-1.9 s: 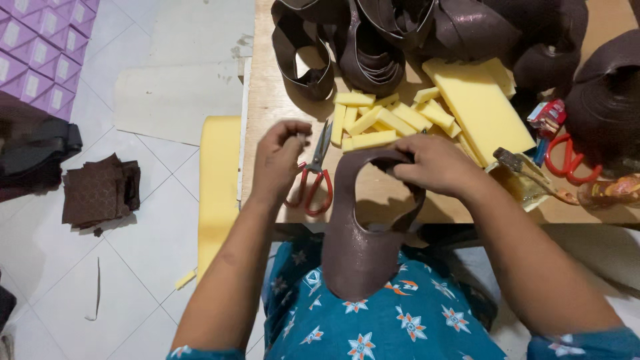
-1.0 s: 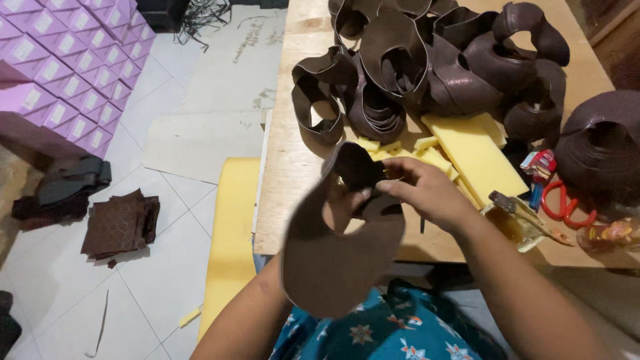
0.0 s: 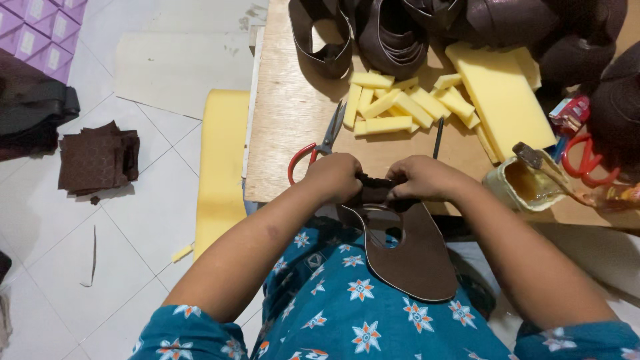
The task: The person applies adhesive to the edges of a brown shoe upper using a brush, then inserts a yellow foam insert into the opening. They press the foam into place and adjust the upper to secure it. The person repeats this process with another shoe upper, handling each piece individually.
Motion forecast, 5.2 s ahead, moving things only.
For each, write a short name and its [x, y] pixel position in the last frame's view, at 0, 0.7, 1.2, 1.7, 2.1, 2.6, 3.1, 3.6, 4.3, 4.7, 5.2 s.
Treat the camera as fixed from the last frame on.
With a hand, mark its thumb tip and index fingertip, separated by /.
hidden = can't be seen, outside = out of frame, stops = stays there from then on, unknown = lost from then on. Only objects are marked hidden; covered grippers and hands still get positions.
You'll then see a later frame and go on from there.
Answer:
brown leather shoe upper: [408, 245] [401, 241] [393, 241] [377, 226] [348, 225] [339, 230] [349, 230] [354, 225] [364, 225] [362, 223] [361, 217]
left hand: [353, 184]/[357, 181] [356, 183]/[358, 179] [363, 181]/[359, 174] [365, 172]/[367, 169] [366, 185]/[366, 181] [370, 176]/[373, 170] [369, 170]/[368, 167] [359, 156]/[355, 159] [360, 155]/[358, 155] [365, 155]/[365, 151] [371, 149]/[370, 147]
right hand: [394, 198]/[392, 186] [382, 190]/[383, 182] [377, 181]/[374, 170] [392, 184]/[392, 176] [382, 198]/[386, 187] [377, 184]/[381, 178] [403, 192]/[399, 185] [388, 181]/[387, 166] [397, 170]/[397, 165] [400, 183]/[404, 173] [398, 170]/[397, 161]

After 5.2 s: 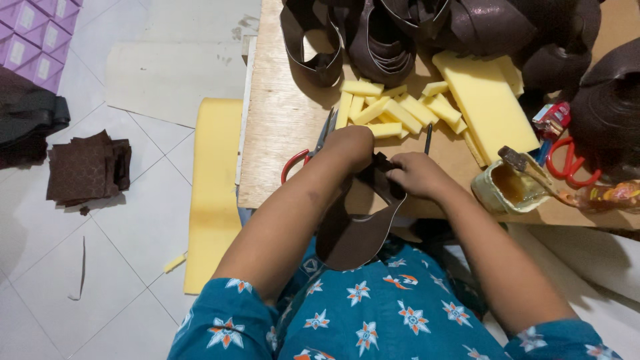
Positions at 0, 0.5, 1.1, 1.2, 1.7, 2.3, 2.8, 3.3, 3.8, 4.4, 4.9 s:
brown leather shoe upper: [355, 222] [352, 220] [335, 205] [335, 208] [346, 218] [351, 222] [362, 197] [311, 186] [392, 116] [388, 93] [396, 127]
left hand: [363, 156]/[363, 153] [360, 156]/[357, 151] [343, 161]/[345, 156] [342, 164]/[345, 159] [349, 162]/[353, 155] [348, 156]/[349, 152] [353, 134]/[355, 132] [408, 144]/[388, 151] [385, 121]/[398, 113] [377, 120]/[387, 120] [357, 148]/[379, 148]
right hand: [390, 175]/[389, 167] [376, 171]/[383, 165] [369, 167]/[377, 164] [374, 169]/[379, 164] [378, 170]/[380, 159] [396, 193]/[393, 181] [390, 188]/[391, 190] [414, 160]/[415, 154] [422, 158]/[436, 137] [451, 137]/[484, 108] [443, 154]/[412, 140]

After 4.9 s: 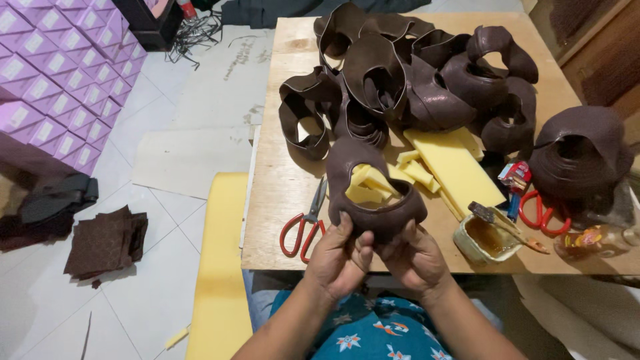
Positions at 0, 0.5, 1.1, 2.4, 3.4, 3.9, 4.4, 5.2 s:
brown leather shoe upper: [372, 195] [393, 174] [395, 295] [352, 183] [389, 168] [364, 162] [371, 164] [381, 163]
left hand: [340, 214]/[359, 213] [363, 242]/[370, 220] [358, 228]/[358, 217] [346, 215]/[339, 212] [366, 253]/[359, 218] [354, 215]/[344, 207] [335, 211]/[331, 207] [343, 198]/[332, 192]
right hand: [414, 216]/[389, 205] [406, 283]/[399, 257] [377, 237]/[377, 224] [371, 251]/[384, 210] [382, 210]/[382, 210] [368, 215]/[370, 209] [378, 205]/[378, 209] [379, 187]/[373, 187]

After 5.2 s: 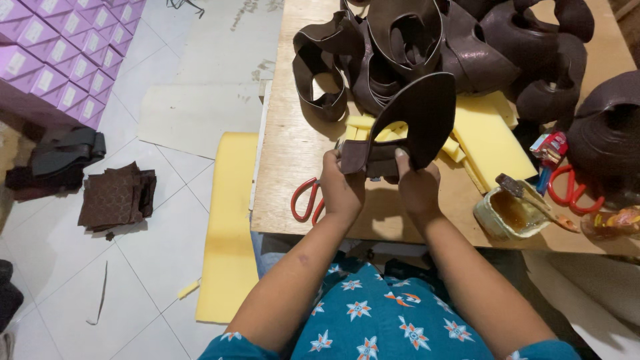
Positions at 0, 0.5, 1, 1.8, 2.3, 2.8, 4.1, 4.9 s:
brown leather shoe upper: [405, 125] [408, 124] [410, 124] [362, 123] [386, 131] [414, 150] [409, 141] [404, 169]
left hand: [361, 162]/[348, 155] [371, 162]/[356, 159] [363, 173]/[359, 166] [363, 173]/[363, 162] [360, 171]/[355, 157] [368, 176]/[349, 152] [373, 192]/[382, 177] [384, 212]/[372, 179]
right hand: [401, 151]/[393, 152] [381, 162]/[386, 155] [376, 164]/[379, 167] [388, 168]/[390, 153] [382, 170]/[384, 157] [393, 169]/[390, 166] [397, 171]/[402, 154] [383, 179]/[389, 168]

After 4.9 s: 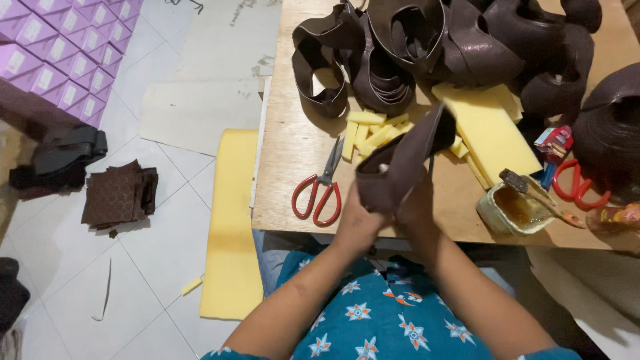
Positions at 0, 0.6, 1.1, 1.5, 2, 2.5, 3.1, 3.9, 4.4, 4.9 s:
brown leather shoe upper: [405, 165] [382, 156] [388, 151] [383, 152] [311, 121] [187, 153] [222, 233] [222, 256] stops
left hand: [385, 209]/[373, 176] [353, 176]/[354, 169] [344, 177]/[348, 179] [339, 185]/[346, 182] [277, 179]/[284, 180] [210, 189]/[230, 195] [210, 259]/[217, 262] [202, 205]/[200, 202] [311, 60]/[310, 45] outside
right hand: [384, 175]/[390, 164] [373, 174]/[370, 164] [375, 169]/[371, 164] [376, 172]/[370, 176] [344, 190]/[350, 173] [342, 182]/[348, 176] [344, 182]/[351, 181] [341, 181]/[344, 177] [345, 180]/[349, 177] [347, 184]/[352, 180]

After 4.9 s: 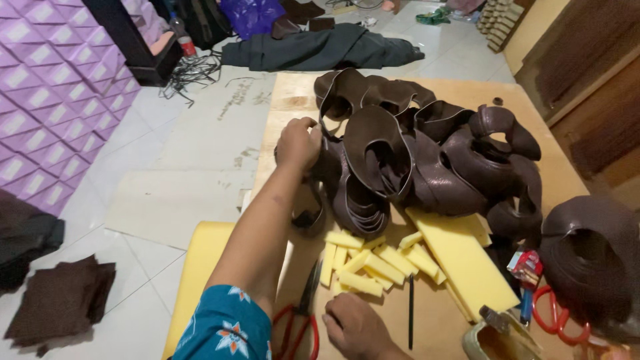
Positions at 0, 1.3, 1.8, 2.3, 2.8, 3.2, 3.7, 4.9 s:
brown leather shoe upper: [324, 87] [320, 86] [256, 129] [295, 304] [289, 303] [277, 340] [277, 341] [265, 338]
left hand: [319, 128]/[314, 127] [310, 103]/[314, 94] [256, 137]/[248, 117] [316, 346]/[321, 326] [323, 352]/[328, 333] [344, 322]/[330, 319] [348, 314]/[336, 308] [326, 318]/[332, 285]
right hand: [327, 319]/[331, 315] [336, 310]/[340, 305] [329, 320]/[332, 315] [357, 303]/[355, 296] [349, 314]/[354, 303] [365, 304]/[362, 296] [359, 315]/[360, 293] [361, 309]/[356, 299]

